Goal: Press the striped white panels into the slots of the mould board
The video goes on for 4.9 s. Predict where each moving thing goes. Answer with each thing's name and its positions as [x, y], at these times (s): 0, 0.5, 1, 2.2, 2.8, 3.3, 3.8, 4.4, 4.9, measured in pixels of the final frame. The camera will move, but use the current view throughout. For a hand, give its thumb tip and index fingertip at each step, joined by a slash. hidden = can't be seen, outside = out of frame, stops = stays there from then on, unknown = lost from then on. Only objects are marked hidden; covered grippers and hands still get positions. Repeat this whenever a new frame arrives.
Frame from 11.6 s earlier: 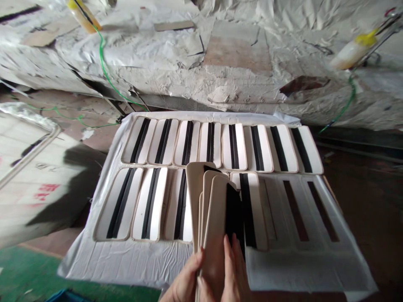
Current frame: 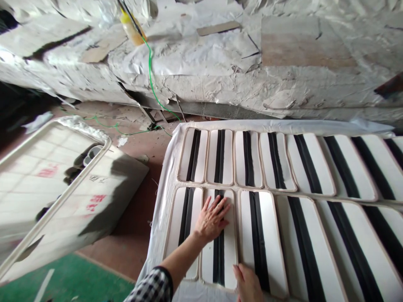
white panel with black stripe: [353, 250] [353, 250] [353, 250] [353, 250] [353, 250] [353, 250] [353, 250] [353, 250] [359, 261]
white panel with black stripe: [304, 247] [304, 247] [304, 247] [304, 247] [301, 250] [297, 246] [294, 242] [296, 244] [297, 245]
left hand: [229, 224]/[231, 205] [228, 222]/[229, 205] [244, 227]/[241, 203] [262, 242]/[266, 219] [273, 246]/[273, 230] [278, 245]/[279, 229] [281, 242]/[284, 224] [294, 252]/[299, 234] [308, 255]/[319, 240]

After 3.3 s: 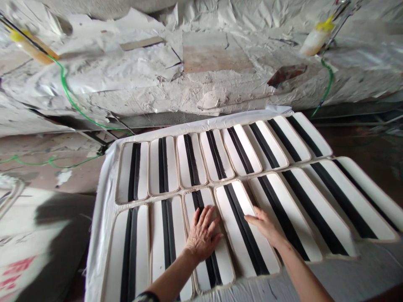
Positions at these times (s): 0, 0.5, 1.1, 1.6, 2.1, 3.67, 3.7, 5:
left hand: [220, 234]/[220, 218] [225, 230]/[224, 211] [236, 234]/[237, 216] [248, 231]/[252, 214] [260, 219]/[252, 200] [290, 221]/[287, 201] [292, 221]/[287, 200] [298, 202]/[286, 184]

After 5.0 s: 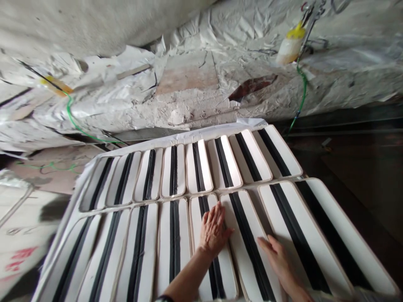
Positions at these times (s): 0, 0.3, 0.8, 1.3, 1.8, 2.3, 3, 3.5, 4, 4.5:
white panel with black stripe: [250, 245] [249, 243] [251, 241] [244, 238] [247, 237] [246, 236] [243, 237] [248, 238] stops
left hand: [232, 229]/[225, 208] [232, 224]/[224, 200] [235, 231]/[228, 206] [246, 244]/[239, 218] [246, 244]/[240, 219] [245, 246]/[253, 232] [256, 257]/[253, 231] [267, 268]/[258, 231] [280, 278]/[265, 234] [274, 248]/[262, 218]
right hand: [261, 238]/[263, 239] [258, 236]/[260, 240] [259, 238]/[263, 246] [258, 237]/[259, 244] [270, 276]/[280, 293] unknown

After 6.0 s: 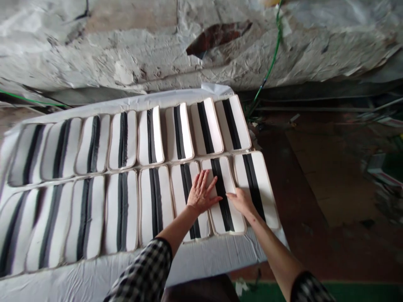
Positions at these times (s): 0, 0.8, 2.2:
left hand: [221, 200]/[217, 179] [225, 203]/[223, 180] [241, 196]/[238, 179]

